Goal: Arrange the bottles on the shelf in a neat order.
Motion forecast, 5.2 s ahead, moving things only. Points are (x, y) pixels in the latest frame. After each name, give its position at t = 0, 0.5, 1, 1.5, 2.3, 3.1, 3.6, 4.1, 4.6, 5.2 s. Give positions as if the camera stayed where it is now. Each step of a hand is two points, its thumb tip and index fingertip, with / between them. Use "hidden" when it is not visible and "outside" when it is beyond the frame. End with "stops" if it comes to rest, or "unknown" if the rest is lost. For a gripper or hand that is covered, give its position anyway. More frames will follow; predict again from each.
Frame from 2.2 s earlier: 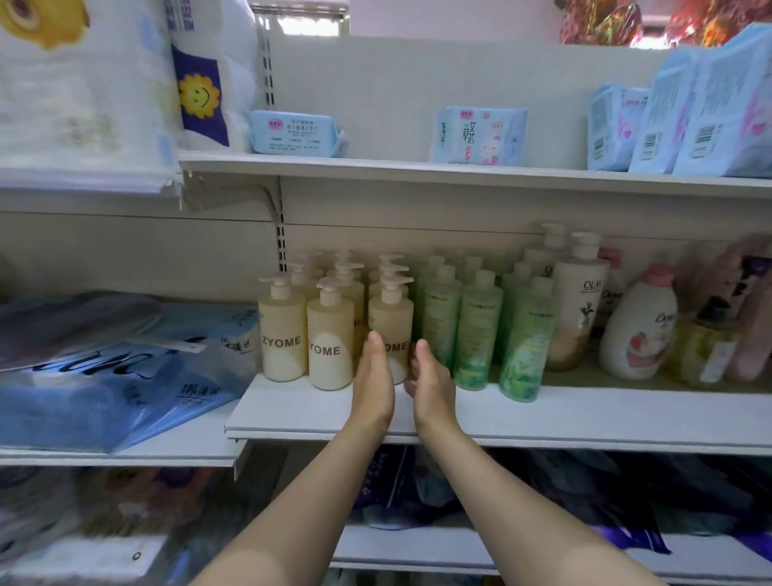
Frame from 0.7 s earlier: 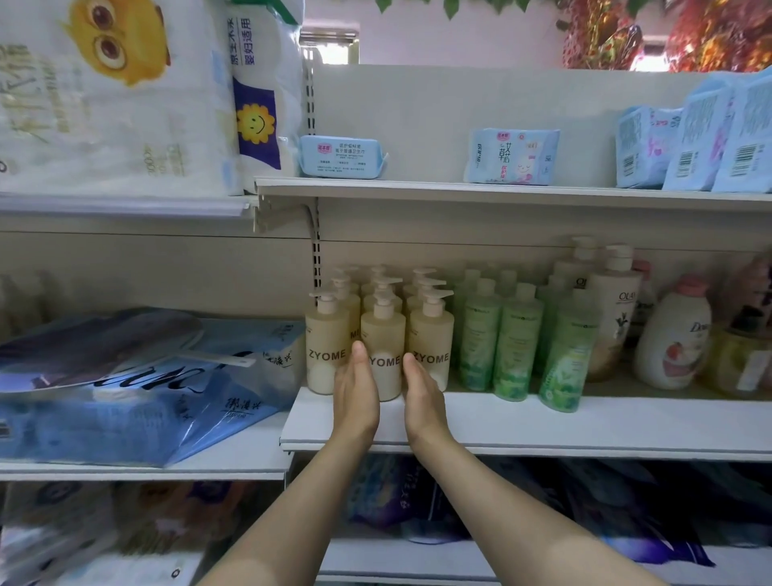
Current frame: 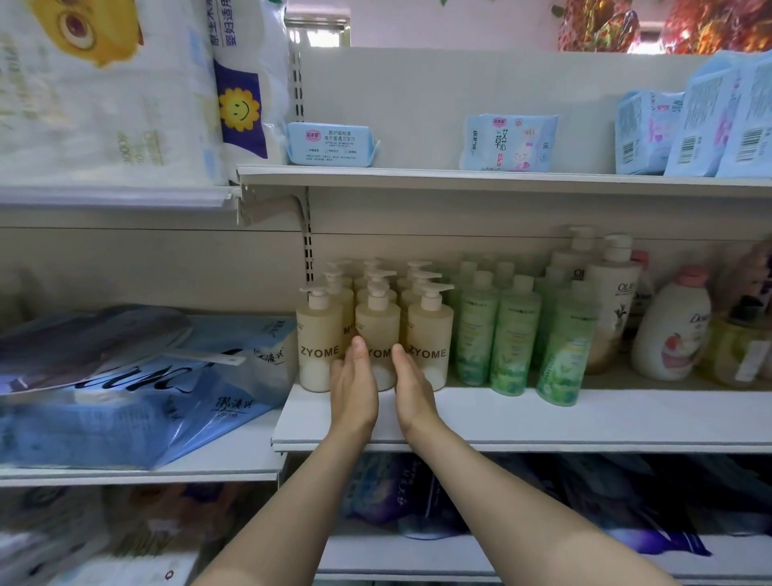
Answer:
left hand: (354, 337)/(358, 332) (357, 342)/(363, 335) (384, 359)/(379, 337) (405, 348)/(416, 345) (410, 350)/(419, 344) (350, 344)/(348, 336) (348, 343)/(361, 340) (350, 341)/(358, 338) (293, 345)/(289, 339) (293, 346)/(301, 341)
right hand: (394, 345)/(392, 344) (419, 310)/(394, 319) (453, 333)/(438, 346) (449, 338)/(434, 334) (441, 330)/(422, 332) (404, 358)/(397, 346) (401, 351)/(383, 346) (399, 354)/(390, 349) (350, 352)/(350, 343) (346, 355)/(331, 351)

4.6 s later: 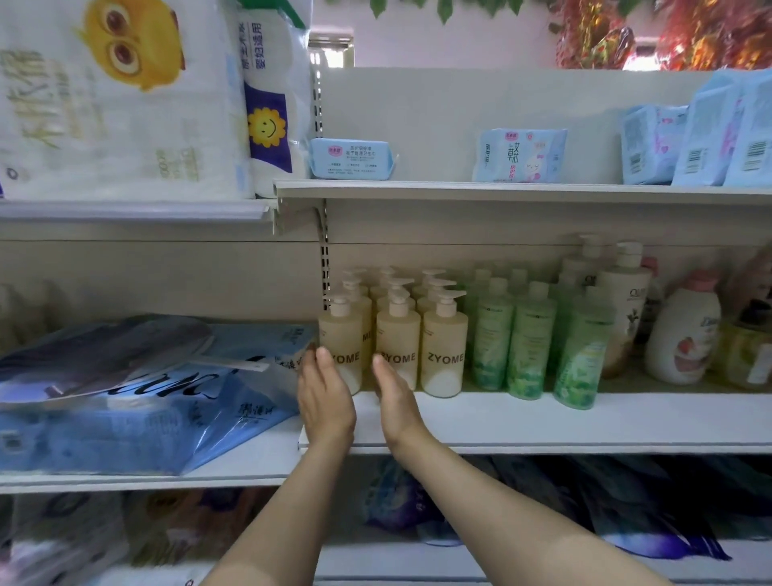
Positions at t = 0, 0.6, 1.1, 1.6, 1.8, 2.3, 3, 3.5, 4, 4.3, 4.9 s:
left hand: (318, 351)/(311, 345) (318, 352)/(322, 347) (320, 350)/(334, 350) (325, 349)/(336, 348) (320, 351)/(328, 350) (377, 356)/(390, 354) (413, 357)/(426, 352) (429, 361)/(435, 353) (551, 353)/(547, 350) (595, 344)/(617, 355) (529, 353)/(512, 347)
right hand: (373, 358)/(370, 350) (368, 360)/(353, 357) (368, 360)/(362, 355) (364, 361)/(363, 355) (376, 359)/(359, 358) (422, 360)/(422, 349) (471, 348)/(473, 338) (492, 349)/(484, 339) (613, 374)/(607, 358) (615, 368)/(596, 355) (582, 361)/(564, 349)

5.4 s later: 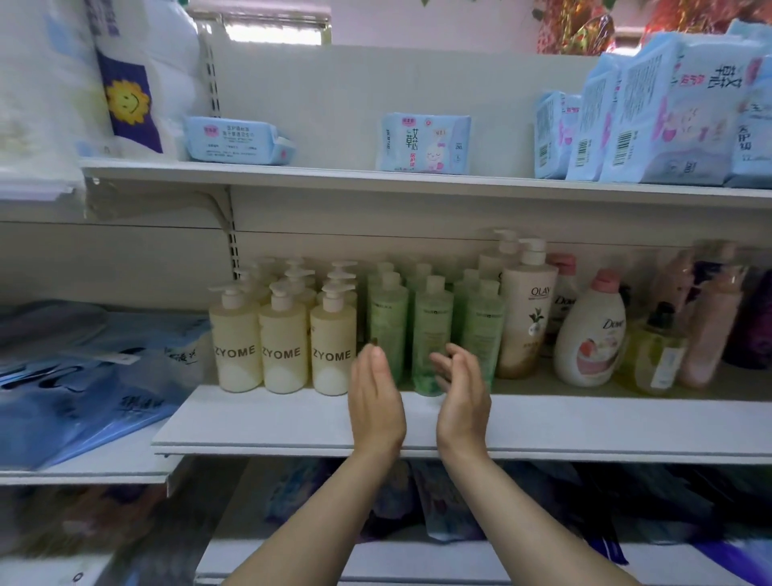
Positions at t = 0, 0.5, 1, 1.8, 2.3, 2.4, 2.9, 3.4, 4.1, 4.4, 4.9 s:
left hand: (372, 351)/(370, 340) (368, 343)/(373, 339) (368, 345)/(377, 339) (371, 347)/(389, 340) (373, 350)/(392, 353) (372, 351)/(391, 355) (366, 349)/(373, 344) (368, 351)/(372, 347) (371, 349)/(383, 350) (370, 350)/(380, 350) (371, 349)/(385, 357)
right hand: (460, 355)/(443, 344) (400, 349)/(404, 337) (398, 351)/(407, 341) (384, 337)/(373, 352) (373, 329)/(367, 352) (375, 327)/(369, 348) (390, 342)/(384, 349) (394, 345)/(382, 357) (383, 341)/(368, 349) (384, 339)/(367, 364) (375, 331)/(370, 345)

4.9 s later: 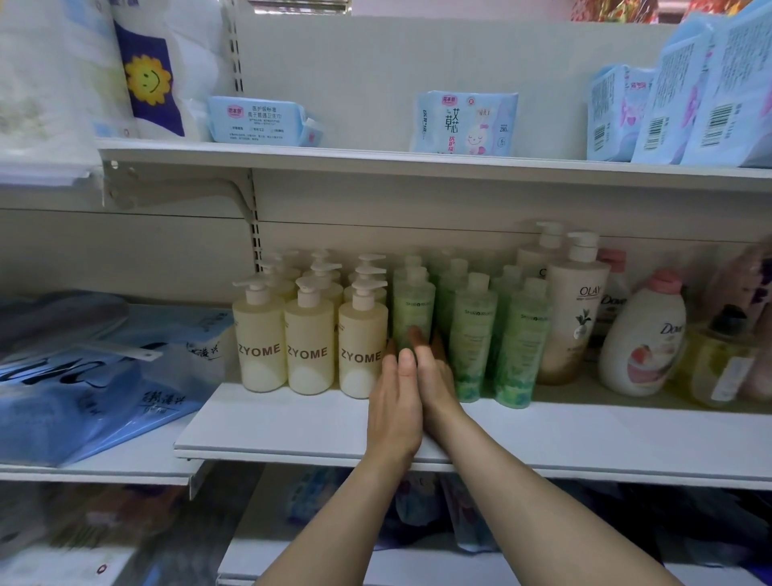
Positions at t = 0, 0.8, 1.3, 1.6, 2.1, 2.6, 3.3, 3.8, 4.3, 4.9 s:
left hand: (406, 351)/(422, 360) (402, 354)/(407, 353) (404, 352)/(415, 355) (396, 356)/(399, 350) (445, 349)/(444, 345) (451, 355)/(453, 350) (453, 346)/(456, 345) (450, 348)/(448, 343) stops
right hand: (409, 330)/(401, 344) (414, 348)/(399, 375) (415, 347)/(403, 372) (436, 354)/(424, 357) (499, 357)/(485, 349) (493, 361)/(472, 355) (484, 353)/(462, 350) (474, 324)/(462, 325) (469, 321)/(455, 321) (466, 322)/(462, 322)

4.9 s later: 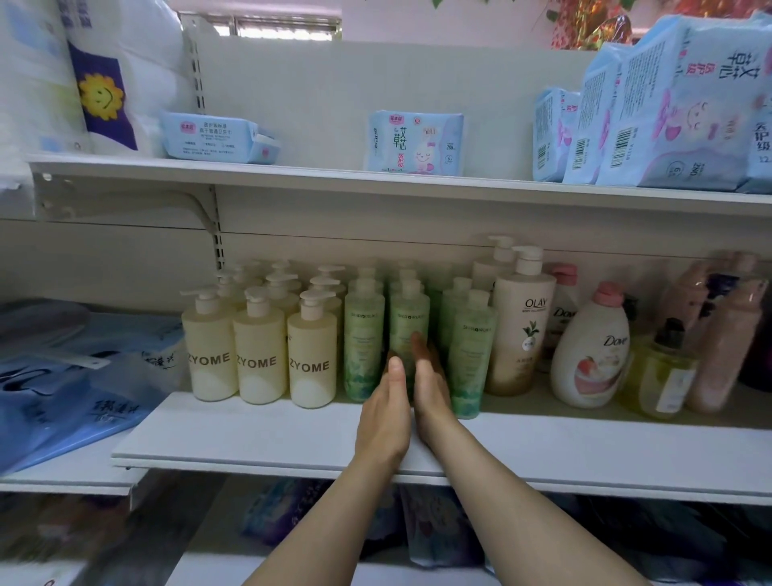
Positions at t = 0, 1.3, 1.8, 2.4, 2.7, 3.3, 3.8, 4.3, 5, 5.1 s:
green bottle with pale cap: (470, 355) (467, 346) (464, 343) (461, 343) (459, 343) (457, 341) stops
left hand: (392, 358)/(398, 354) (460, 358)/(454, 355) (455, 358)/(452, 351) (448, 357)/(453, 353) (445, 358)/(447, 354) (447, 359)/(446, 353) (447, 358)/(448, 351) (442, 361)/(445, 352) (446, 363)/(454, 365) (446, 363)/(456, 365)
right hand: (414, 333)/(416, 333) (478, 359)/(469, 357) (479, 333)/(457, 333) (469, 328)/(447, 333) (487, 321)/(452, 327) (481, 311)/(449, 318) (493, 348)/(460, 343) (477, 359)/(446, 356) (486, 364)/(460, 370) (487, 363)/(462, 370)

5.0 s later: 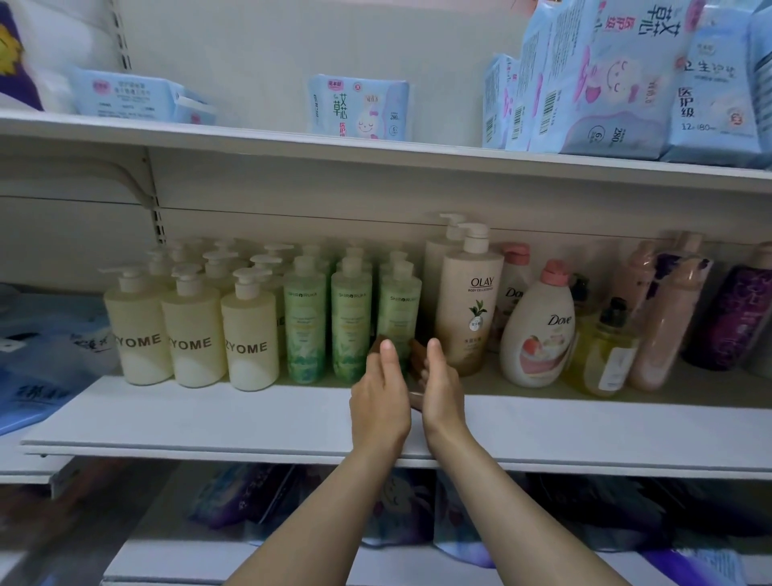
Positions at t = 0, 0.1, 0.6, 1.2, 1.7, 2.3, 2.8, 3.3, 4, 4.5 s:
left hand: (382, 342)/(397, 344) (382, 341)/(399, 344) (281, 353)/(295, 338) (247, 352)/(260, 339) (207, 351)/(224, 336) (194, 366)/(213, 343) (467, 327)/(465, 326) (461, 327)/(443, 311) (449, 325)/(428, 309) (451, 326)/(427, 309)
right hand: (429, 343)/(402, 350) (429, 342)/(404, 349) (374, 353)/(366, 353) (337, 349)/(338, 349) (258, 347)/(264, 341) (428, 365)/(420, 361) (493, 332)/(477, 332) (480, 313)/(487, 307) (471, 292)/(455, 298) (473, 290)/(457, 297)

